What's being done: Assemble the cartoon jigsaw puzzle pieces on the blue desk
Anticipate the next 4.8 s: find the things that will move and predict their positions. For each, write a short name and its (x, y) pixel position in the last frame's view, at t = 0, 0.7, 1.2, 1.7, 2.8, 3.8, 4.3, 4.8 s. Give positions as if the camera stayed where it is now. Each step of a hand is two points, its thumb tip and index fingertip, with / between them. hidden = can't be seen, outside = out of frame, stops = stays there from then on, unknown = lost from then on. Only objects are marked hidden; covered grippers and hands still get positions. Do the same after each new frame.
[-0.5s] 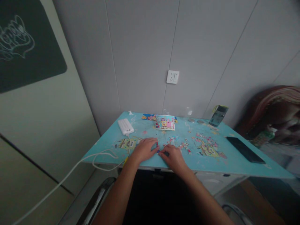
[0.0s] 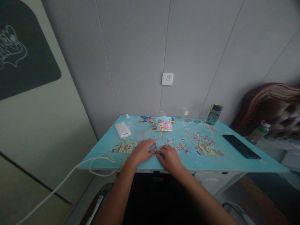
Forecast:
left hand: (156, 149)/(157, 143) (155, 146)/(156, 140) (155, 146)/(155, 141) (153, 144)/(155, 141) (151, 149)/(157, 146) (149, 151)/(156, 144) (149, 149)/(156, 145) (155, 150)/(157, 145)
right hand: (158, 155)/(158, 155) (167, 146)/(160, 140) (173, 139)/(171, 132) (182, 137)/(180, 134) (186, 144)/(181, 144) stops

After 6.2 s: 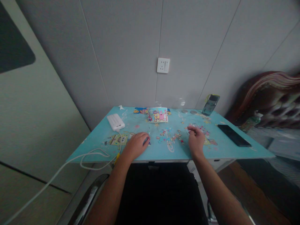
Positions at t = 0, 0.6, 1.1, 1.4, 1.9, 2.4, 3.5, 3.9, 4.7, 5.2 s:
right hand: (192, 132)/(188, 128) (190, 133)/(186, 129) (187, 134)/(183, 131) (185, 134)/(180, 132) (182, 135)/(177, 134) (180, 135)/(175, 135) (179, 135)/(174, 134) (187, 133)/(182, 130) (179, 134)/(177, 132) (176, 129)/(176, 128)

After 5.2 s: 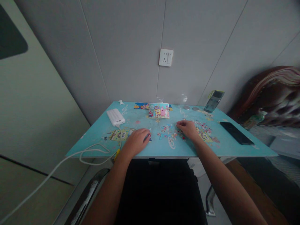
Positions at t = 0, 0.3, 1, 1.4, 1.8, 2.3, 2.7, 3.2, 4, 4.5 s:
light blue puzzle piece: hidden hidden hidden hidden (169, 124) (167, 125) (154, 128) (151, 129) (167, 122) hidden
right hand: (178, 126)/(177, 124) (171, 126)/(168, 125) (182, 126)/(177, 125) (181, 126)/(177, 125) (172, 125)/(169, 123) (169, 125)/(170, 123) (157, 128)/(156, 129) (154, 129)/(152, 130) (170, 121)/(168, 119) (173, 126)/(175, 126)

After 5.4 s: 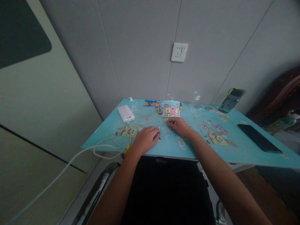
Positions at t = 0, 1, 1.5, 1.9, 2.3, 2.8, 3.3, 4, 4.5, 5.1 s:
red puzzle piece: (194, 139) (194, 139) (194, 139) (194, 139) (194, 139) (194, 139) (195, 139) (196, 140) (186, 140) hidden
right hand: (168, 123)/(166, 123) (171, 124)/(169, 123) (182, 120)/(181, 119) (187, 119)/(186, 117) (194, 115)/(190, 112) (198, 117)/(192, 115) (198, 138)/(194, 136) (199, 141)/(198, 141) (190, 141)/(188, 140) (171, 147)/(169, 139)

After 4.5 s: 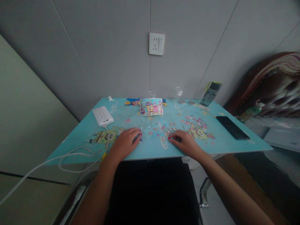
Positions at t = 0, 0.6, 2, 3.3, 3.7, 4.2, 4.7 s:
right hand: (171, 140)/(170, 139) (152, 148)/(149, 140) (164, 136)/(158, 134) (179, 129)/(173, 130) (184, 127)/(177, 125) (182, 127)/(177, 124) (176, 128)/(174, 126)

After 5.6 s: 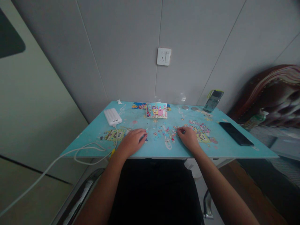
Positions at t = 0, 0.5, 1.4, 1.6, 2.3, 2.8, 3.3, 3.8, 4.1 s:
right hand: (179, 131)/(178, 131) (179, 131)/(178, 131) (178, 138)/(175, 142) (179, 139)/(175, 142) (167, 121)/(162, 122) (165, 125)/(160, 123) (165, 126)/(160, 125) (178, 119)/(175, 118) (179, 119)/(175, 118)

